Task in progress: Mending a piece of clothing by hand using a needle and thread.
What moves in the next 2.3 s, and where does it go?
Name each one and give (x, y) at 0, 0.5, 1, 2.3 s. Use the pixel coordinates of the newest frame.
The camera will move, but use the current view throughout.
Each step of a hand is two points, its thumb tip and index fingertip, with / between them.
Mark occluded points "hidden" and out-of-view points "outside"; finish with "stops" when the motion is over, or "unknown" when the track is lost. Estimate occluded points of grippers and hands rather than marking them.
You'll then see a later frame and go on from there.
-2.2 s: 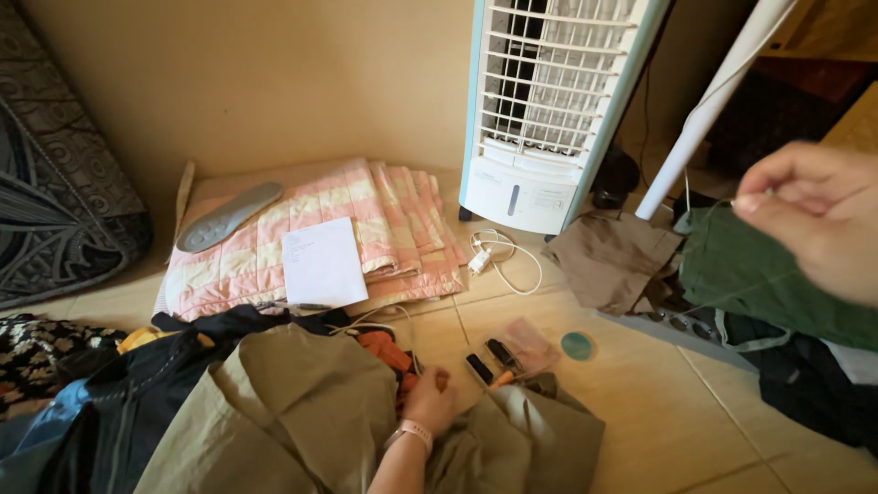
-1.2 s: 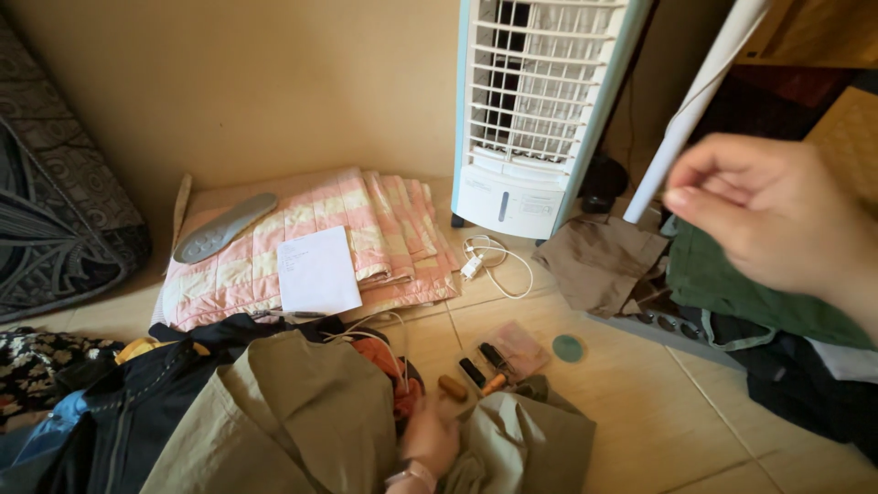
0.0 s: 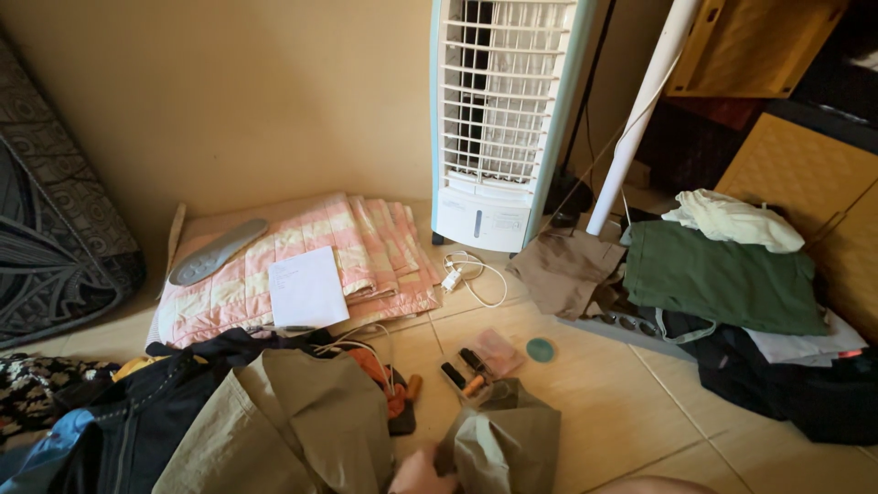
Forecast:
sewing needle with thread: (576, 185) hidden hidden (460, 349)
left hand: (457, 474)/(444, 443) (432, 411)/(423, 400) (421, 377)/(422, 369) (411, 374)/(416, 382)

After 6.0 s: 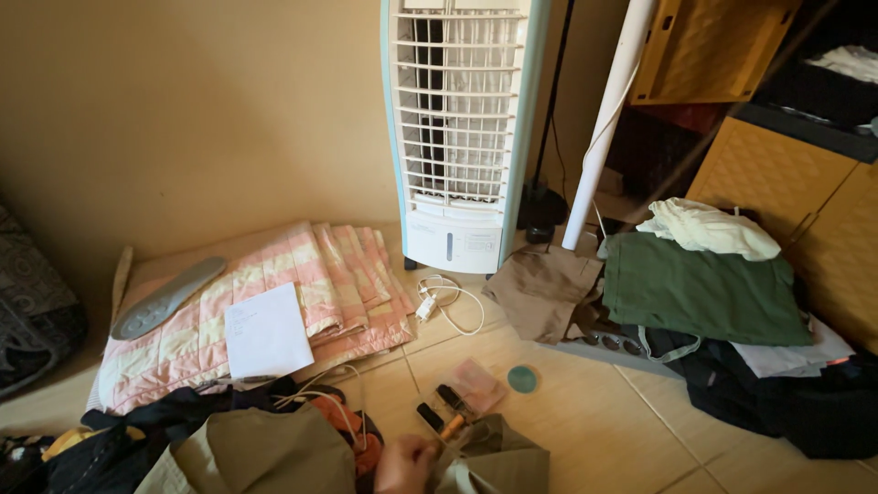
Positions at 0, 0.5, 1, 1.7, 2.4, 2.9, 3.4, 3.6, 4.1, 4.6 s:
brown thread spool: (389, 416) (389, 416) (389, 416) (389, 416) (407, 423) (418, 428) (415, 421) (420, 432) (415, 445) (414, 433)
sewing needle with thread: (686, 162) (653, 288) hidden hidden hidden hidden hidden hidden hidden hidden
left hand: (434, 449)/(431, 450) (432, 443)/(430, 437) (394, 442)/(385, 449) (401, 429)/(399, 440) (412, 431)/(412, 429) (410, 433)/(418, 439) (409, 437)/(414, 437) (411, 429)/(416, 439) (418, 435)/(417, 443) (378, 409)/(384, 409)

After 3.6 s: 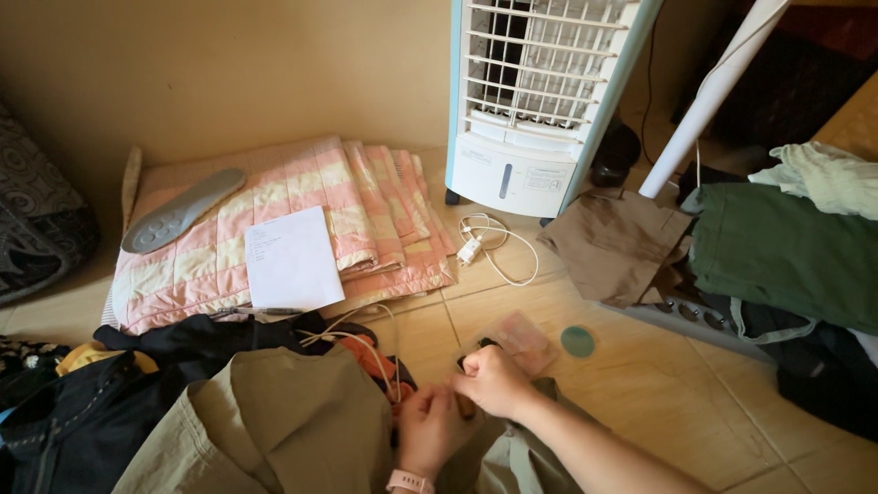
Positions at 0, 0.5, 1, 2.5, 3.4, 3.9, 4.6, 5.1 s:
sewing needle with thread: hidden hidden hidden (465, 457) (455, 473) outside outside outside
left hand: (447, 392)/(452, 404) (455, 401)/(453, 408) (415, 370)/(421, 369) (461, 483)/(459, 459) outside outside outside outside
right hand: (451, 377)/(485, 387) (464, 405)/(468, 411) (469, 327)/(504, 366) (520, 409)/(427, 465) outside/(462, 460) outside/(484, 487) (506, 493)/(498, 493) (516, 475)/(519, 488)

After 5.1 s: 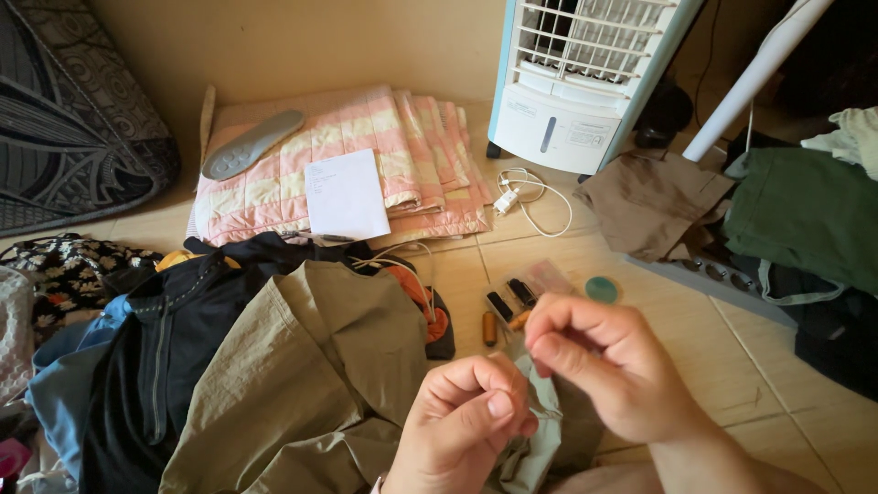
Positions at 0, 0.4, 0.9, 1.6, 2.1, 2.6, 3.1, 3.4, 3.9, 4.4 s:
sewing needle with thread: (521, 357) (523, 366) (505, 378) (507, 365) (501, 354) (505, 355) (507, 366) (509, 369) (515, 370) (516, 369)
left hand: (500, 399)/(498, 410) (487, 384)/(489, 392) (487, 378)/(494, 375) (476, 373)/(484, 373) (443, 354)/(449, 349) (476, 356)/(487, 360) (486, 364)/(494, 375) (493, 367)/(493, 387) (506, 379)/(503, 396) (518, 384)/(513, 400)
right hand: (541, 345)/(542, 359) (579, 365)/(573, 360) (512, 397)/(518, 380) (559, 363)/(545, 355) (564, 345)/(548, 342) (532, 372)/(526, 361) (516, 374)/(520, 358) (521, 380)/(517, 365) (531, 369)/(529, 377) (540, 363)/(527, 360)

